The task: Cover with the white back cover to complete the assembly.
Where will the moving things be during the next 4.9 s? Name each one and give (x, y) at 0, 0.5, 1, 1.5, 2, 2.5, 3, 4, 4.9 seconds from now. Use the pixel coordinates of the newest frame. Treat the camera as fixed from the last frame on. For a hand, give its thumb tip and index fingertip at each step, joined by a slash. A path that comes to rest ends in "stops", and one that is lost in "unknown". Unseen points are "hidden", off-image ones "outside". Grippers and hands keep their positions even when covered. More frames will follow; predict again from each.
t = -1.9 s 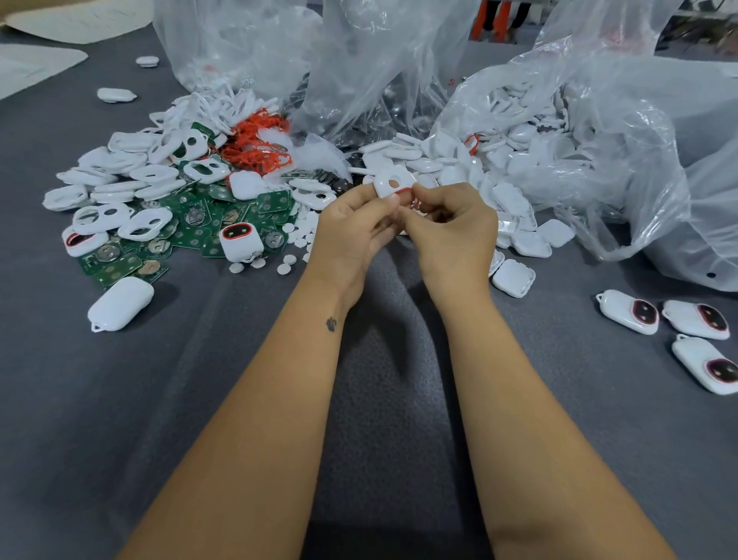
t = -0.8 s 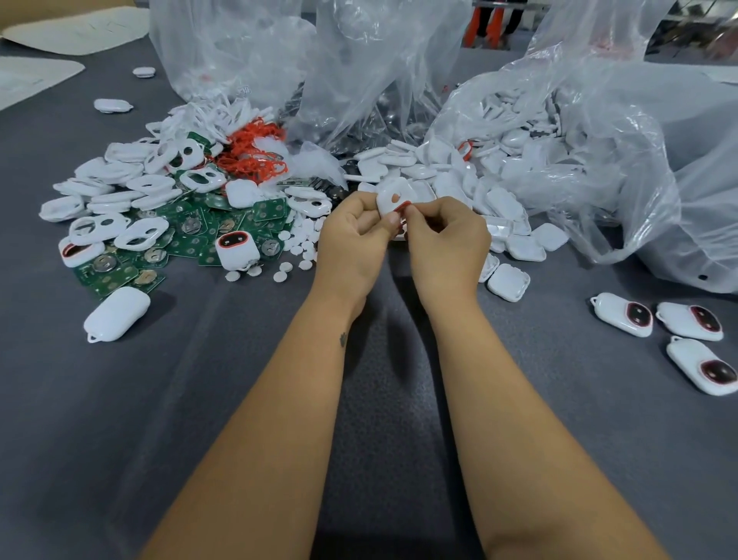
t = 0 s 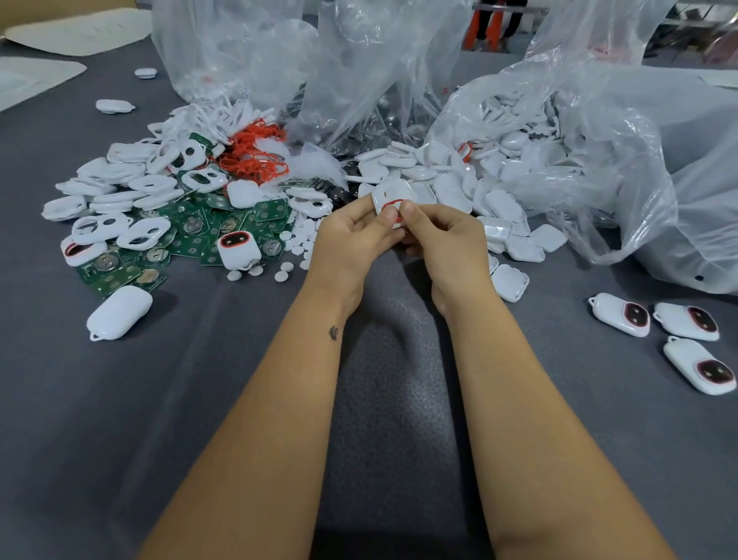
white front casing with holes: (391, 206) (391, 211) (384, 222) (388, 224) (393, 214) (382, 207) (386, 217) (376, 201) (382, 204)
red silicone ring: (393, 208) (394, 214) (389, 215) (393, 218) (399, 202) (388, 204) (391, 203) (376, 198) (380, 202)
left hand: (392, 211)/(402, 198) (390, 213)/(401, 206) (377, 207)/(395, 212) (382, 211)/(389, 233) (393, 213)/(398, 216) (372, 203)/(387, 204) (382, 205)/(397, 205) (367, 195)/(383, 197) (381, 209)/(382, 208)
right hand: (403, 205)/(394, 212) (403, 206)/(394, 225) (399, 227)/(389, 224) (403, 228)/(397, 229) (402, 217)/(396, 213) (389, 214)/(390, 196) (395, 214)/(393, 206) (385, 209)/(383, 209) (394, 206)/(392, 207)

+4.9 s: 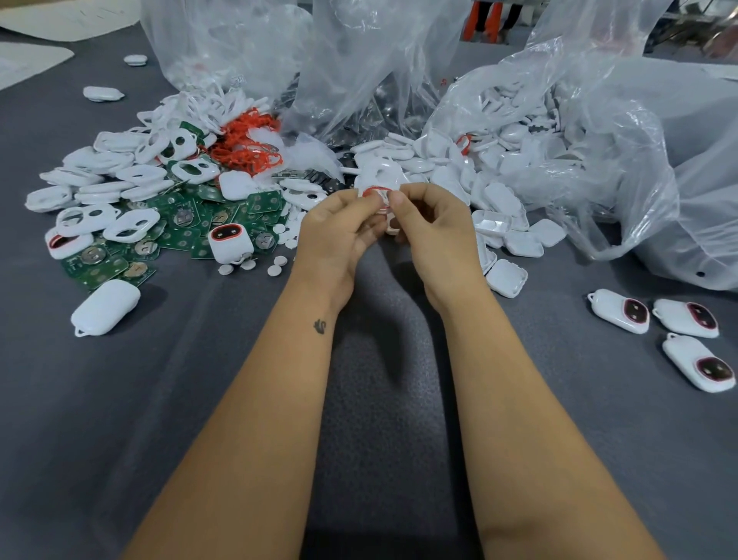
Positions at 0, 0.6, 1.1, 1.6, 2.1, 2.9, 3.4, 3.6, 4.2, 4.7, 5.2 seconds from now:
white front casing with holes: (378, 196) (399, 206) (396, 201) (374, 189) (378, 199) (391, 201) (385, 193) (374, 191) (387, 199) (381, 197) (379, 207)
red silicone ring: (376, 194) (408, 203) (405, 204) (390, 199) (391, 204) (400, 203) (396, 200) (382, 200) (386, 208) (385, 205) (386, 198)
left hand: (378, 202)/(378, 200) (402, 219)/(404, 215) (402, 213)/(409, 204) (381, 199)/(393, 193) (378, 196)/(397, 201) (388, 202)/(405, 208) (388, 205)/(401, 191) (368, 203)/(389, 197) (371, 203)/(397, 205) (380, 203)/(391, 197) (377, 194)/(393, 205)
right hand: (391, 198)/(389, 200) (412, 199)/(413, 199) (415, 200)/(413, 200) (396, 207)/(395, 199) (404, 197)/(402, 202) (415, 191)/(414, 200) (407, 197)/(405, 201) (390, 205)/(391, 212) (393, 213)/(389, 215) (394, 212)/(382, 206) (392, 214)/(383, 210)

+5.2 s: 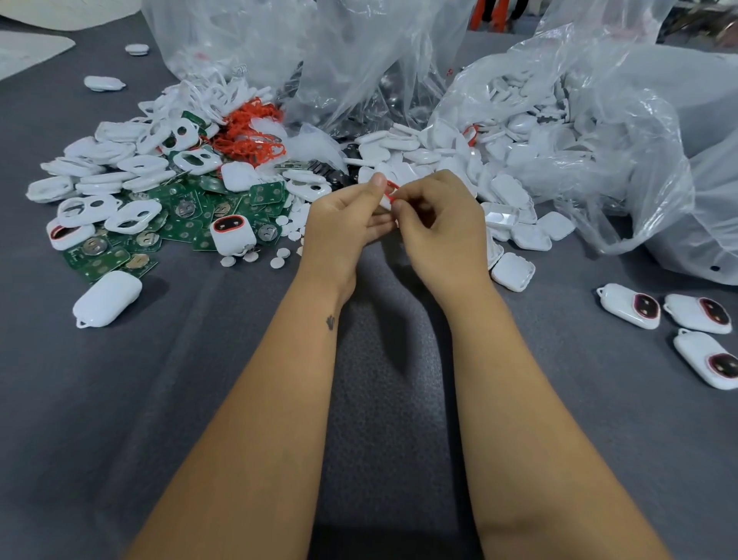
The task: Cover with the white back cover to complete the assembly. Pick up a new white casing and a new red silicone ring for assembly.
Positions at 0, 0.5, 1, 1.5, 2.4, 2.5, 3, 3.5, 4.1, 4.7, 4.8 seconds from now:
left hand: (382, 185)/(398, 197) (387, 203)/(395, 209) (385, 206)/(391, 213) (386, 208)/(398, 208) (383, 202)/(390, 208) stops
right hand: (397, 205)/(388, 201) (400, 203)/(403, 210) (400, 206)/(399, 212) (405, 210)/(392, 209) (394, 207)/(401, 215) (395, 209)/(399, 217) (396, 211)/(398, 217) (396, 213)/(396, 219) (397, 210)/(397, 219) stops

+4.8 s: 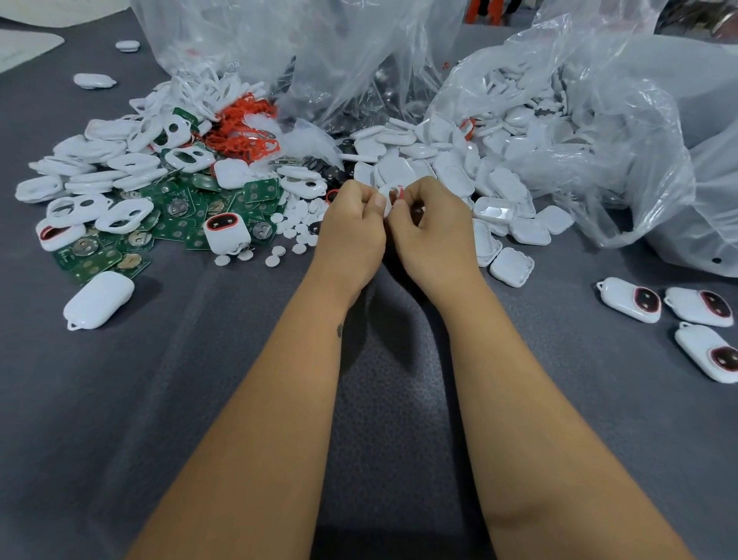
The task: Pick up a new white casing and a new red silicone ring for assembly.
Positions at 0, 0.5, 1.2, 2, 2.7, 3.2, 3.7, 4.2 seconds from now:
white front casing with holes: (386, 202) (383, 197) (388, 172) (396, 185) (388, 172) (384, 176) (392, 176) (391, 184)
red silicone ring: (399, 194) (391, 198) (391, 181) (390, 180) (389, 178) (386, 172) (390, 182) (394, 194)
left hand: (377, 194)/(384, 205) (384, 198)/(383, 206) (384, 194)/(383, 185) (395, 211)/(383, 208) (388, 190)/(380, 187) (378, 179)/(382, 174) (380, 179)/(385, 182) (378, 188)/(388, 193)
right hand: (399, 204)/(399, 213) (389, 210)/(380, 219) (395, 188)/(381, 192) (396, 210)/(390, 215) (397, 182)/(386, 185) (400, 179)/(399, 179) (402, 181)/(393, 182) (394, 198)/(389, 193)

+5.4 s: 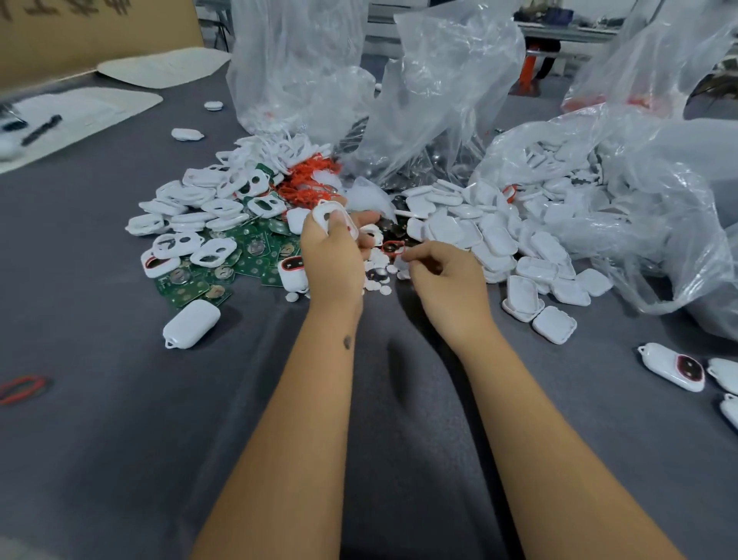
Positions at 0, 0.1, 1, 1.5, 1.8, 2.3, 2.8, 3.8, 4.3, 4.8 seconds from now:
white front casing with holes: (334, 219) (322, 216) (386, 234) (404, 239) (410, 251) (415, 251) (427, 250) (438, 239) (439, 244) (387, 221)
red silicone ring: hidden hidden (392, 245) (408, 247) (417, 259) (420, 261) (430, 259) (436, 238) (438, 247) (392, 230)
black oval face lens: hidden hidden (434, 245) (444, 237) (462, 230) (442, 249) (431, 258) (436, 238) (438, 247) (392, 230)
left hand: (332, 216)/(347, 208) (323, 213)/(334, 206) (385, 242)/(402, 230) (408, 249)/(414, 242) (416, 256)/(419, 242) (411, 253)/(430, 243) (420, 250)/(438, 241) (416, 245)/(428, 229) (420, 246)/(433, 232) (392, 231)/(402, 230)
right hand: (415, 266)/(395, 255) (405, 269)/(387, 261) (439, 250)/(437, 234) (446, 249)/(451, 238) (457, 244)/(464, 235) (449, 250)/(450, 239) (443, 254)/(438, 249) (452, 241)/(435, 242) (454, 243)/(441, 248) (427, 260)/(405, 227)

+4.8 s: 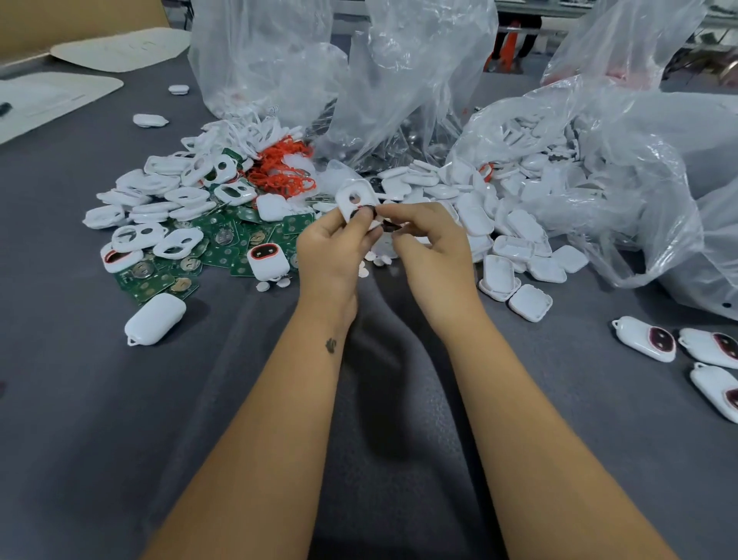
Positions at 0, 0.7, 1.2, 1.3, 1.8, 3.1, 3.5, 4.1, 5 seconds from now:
white front casing with holes: (359, 203) (317, 205) (365, 212) (373, 213) (389, 218) (399, 222) (399, 223) (398, 222) (412, 235)
red silicone ring: (364, 212) (321, 214) (367, 221) (374, 223) (392, 227) (398, 232) (399, 233) (404, 237) (411, 244)
black oval face lens: (364, 212) (321, 214) (367, 221) (374, 223) (392, 227) (398, 232) (399, 233) (397, 232) (411, 244)
small white round button: hidden hidden (406, 243) (413, 235) (435, 203) (466, 217) (467, 221) (414, 208) (418, 221)
left hand: (365, 214)/(375, 212) (322, 213)/(334, 212) (368, 221)/(378, 216) (376, 223)/(386, 219) (392, 226)/(404, 217) (407, 231)/(415, 225) (407, 232)/(414, 225) (411, 229)/(418, 221) (416, 244)/(425, 228)
right hand: (401, 242)/(376, 208) (391, 254)/(377, 252) (409, 243)/(414, 224) (410, 242)/(414, 228) (434, 212)/(430, 208) (466, 218)/(447, 190) (466, 224)/(452, 213) (407, 225)/(417, 202) (424, 224)/(420, 214)

